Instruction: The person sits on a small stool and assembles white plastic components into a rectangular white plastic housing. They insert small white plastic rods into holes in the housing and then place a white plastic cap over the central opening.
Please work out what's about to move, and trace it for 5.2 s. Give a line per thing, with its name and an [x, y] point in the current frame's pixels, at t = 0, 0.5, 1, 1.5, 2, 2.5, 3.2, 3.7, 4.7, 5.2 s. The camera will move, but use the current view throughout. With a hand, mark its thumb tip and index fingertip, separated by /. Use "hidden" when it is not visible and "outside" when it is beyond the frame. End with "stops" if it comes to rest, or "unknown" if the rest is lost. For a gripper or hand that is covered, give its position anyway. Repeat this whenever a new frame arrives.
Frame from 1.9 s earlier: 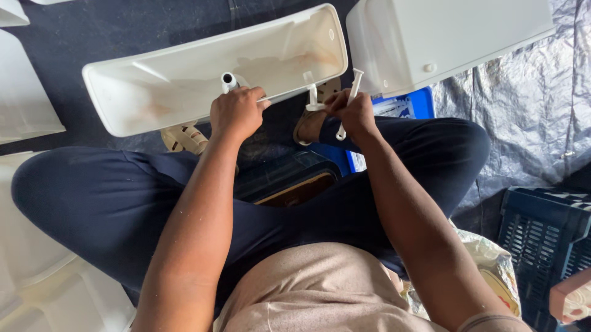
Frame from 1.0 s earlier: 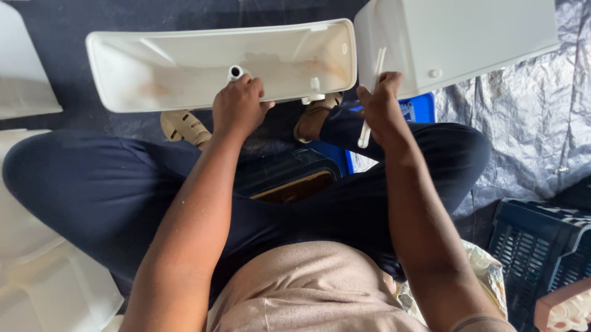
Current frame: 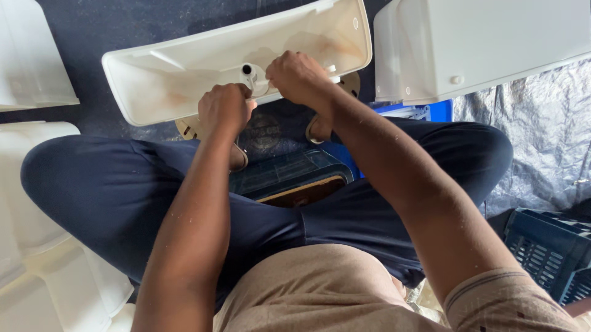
white plastic cistern housing: [238, 61] [244, 62] [236, 67] [237, 81] [238, 84] [237, 82] [233, 75] [231, 75] [233, 74] [228, 72]
white plastic link rod: [295, 77] [286, 79] [295, 93] [290, 101] [287, 105] [287, 101] [288, 91] [284, 94] [279, 91] [279, 87]
white plastic flush lever: [332, 76] [332, 76] [332, 76] [337, 113] [334, 114] [333, 113] [333, 102] [329, 101] stops
left hand: [255, 103]/[250, 99] [285, 112]/[273, 75] [285, 107]/[272, 98] [311, 117]/[316, 95] [315, 120]/[320, 99] [313, 112]/[326, 91] [311, 104]/[326, 81] [303, 104]/[322, 80] [319, 95]/[325, 79] [325, 100]/[320, 85]
right hand: [276, 83]/[273, 79] [289, 79]/[284, 73] [318, 94]/[316, 90] [324, 111]/[322, 100] [334, 102]/[324, 92] [358, 91]/[355, 88] [366, 96]/[346, 96] [345, 94]/[341, 94] [337, 95]/[343, 93] [331, 92]/[345, 92]

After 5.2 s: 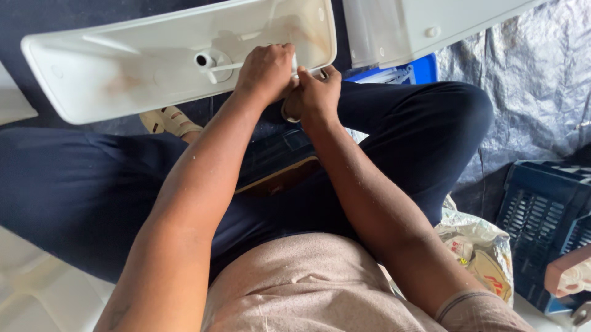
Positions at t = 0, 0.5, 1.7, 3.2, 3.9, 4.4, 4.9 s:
white plastic cistern housing: [183, 57] [217, 48] [185, 60] [181, 58] [181, 46] [181, 47] [175, 36]
white plastic link rod: [242, 65] [231, 59] [241, 71] [237, 60] stops
left hand: [294, 73]/[287, 57] [279, 85]/[265, 57] [294, 87]/[285, 59] [296, 68]/[281, 43] [292, 73]/[281, 48] [291, 71]/[283, 46] [278, 65]/[280, 58]
right hand: [299, 63]/[316, 61] [476, 142]/[469, 143] [488, 80]/[496, 74] [322, 61]/[294, 26] [301, 76]/[299, 41] [299, 75]/[302, 43] [295, 83]/[292, 40]

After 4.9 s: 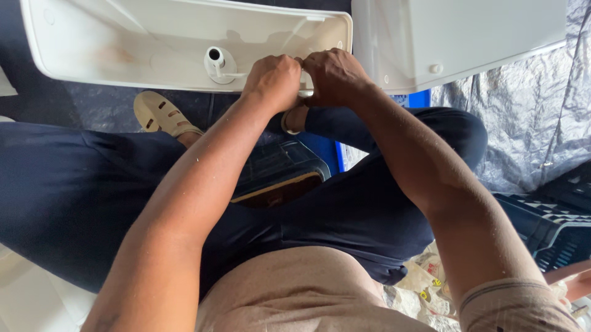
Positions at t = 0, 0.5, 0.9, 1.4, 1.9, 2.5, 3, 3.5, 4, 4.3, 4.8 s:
white plastic cistern housing: [189, 44] [184, 55] [193, 70] [190, 63] [192, 72] [201, 57] [210, 30] [269, 63] [266, 54] [264, 54] [268, 49]
white plastic link rod: [251, 77] [242, 77] [246, 89] [246, 91] [242, 87] [244, 85] [220, 86] [214, 75] [209, 63] [212, 61] [212, 59]
white plastic flush lever: [306, 87] [295, 87] [303, 97] [303, 99] [298, 95] [300, 101] [234, 127] [205, 101] [170, 68] [170, 68] [175, 68]
left hand: [287, 85]/[290, 78] [279, 81]/[283, 78] [291, 101]/[289, 93] [289, 105]/[284, 99] [285, 91]/[288, 81] [285, 87]/[283, 95] [209, 86]/[195, 69] [216, 46]/[209, 37] [175, 85]/[156, 52] [177, 85]/[155, 51] [180, 85]/[159, 56]
right hand: [302, 105]/[304, 64] [296, 105]/[299, 69] [297, 107]/[300, 78] [298, 102]/[299, 84] [298, 108]/[301, 76] [289, 120]/[297, 80] [254, 144]/[259, 122] [228, 89]/[214, 24] [194, 80]/[176, 28] [184, 78]/[168, 43] [185, 83]/[180, 48]

